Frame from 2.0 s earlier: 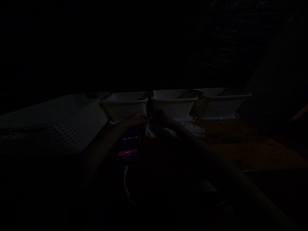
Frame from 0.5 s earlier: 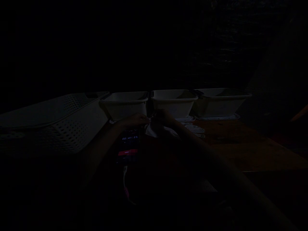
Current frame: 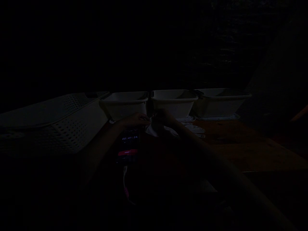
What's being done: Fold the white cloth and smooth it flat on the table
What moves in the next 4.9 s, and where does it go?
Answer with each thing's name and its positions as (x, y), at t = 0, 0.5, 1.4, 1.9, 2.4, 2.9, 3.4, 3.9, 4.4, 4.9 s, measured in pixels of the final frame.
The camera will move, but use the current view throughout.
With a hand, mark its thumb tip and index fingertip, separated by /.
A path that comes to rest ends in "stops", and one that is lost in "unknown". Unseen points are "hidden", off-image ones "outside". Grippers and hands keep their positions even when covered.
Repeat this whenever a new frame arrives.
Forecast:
white cloth: (169, 130) (169, 129) (170, 129) (170, 128) (170, 128) (170, 129) (170, 129) (168, 128) (161, 126) (160, 127)
left hand: (150, 123)/(151, 123) (151, 123)/(151, 124) (148, 125)/(148, 125) (147, 126)/(148, 125) (147, 126)/(149, 123) (148, 125)/(149, 126) (150, 119)/(150, 120) (148, 116)/(147, 116) (142, 110)/(142, 109) (144, 108)/(143, 109)
right hand: (153, 118)/(153, 117) (154, 117)/(154, 116) (158, 116)/(157, 115) (158, 115)/(157, 114) (160, 115)/(157, 113) (156, 112)/(157, 113) (152, 114)/(153, 115) (152, 119)/(160, 122) (153, 120)/(162, 123) (154, 119)/(163, 122)

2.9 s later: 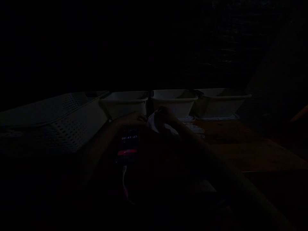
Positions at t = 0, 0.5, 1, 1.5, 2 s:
white cloth: (169, 128) (169, 129) (168, 128) (161, 126) (159, 127)
left hand: (148, 125)/(148, 125) (150, 119)/(150, 120) (148, 116)/(147, 116) (142, 110)/(142, 108) (143, 107)/(142, 109)
right hand: (155, 112)/(156, 113) (152, 114)/(153, 115) (152, 119)/(160, 122) (153, 120)/(162, 122) (153, 119)/(163, 122)

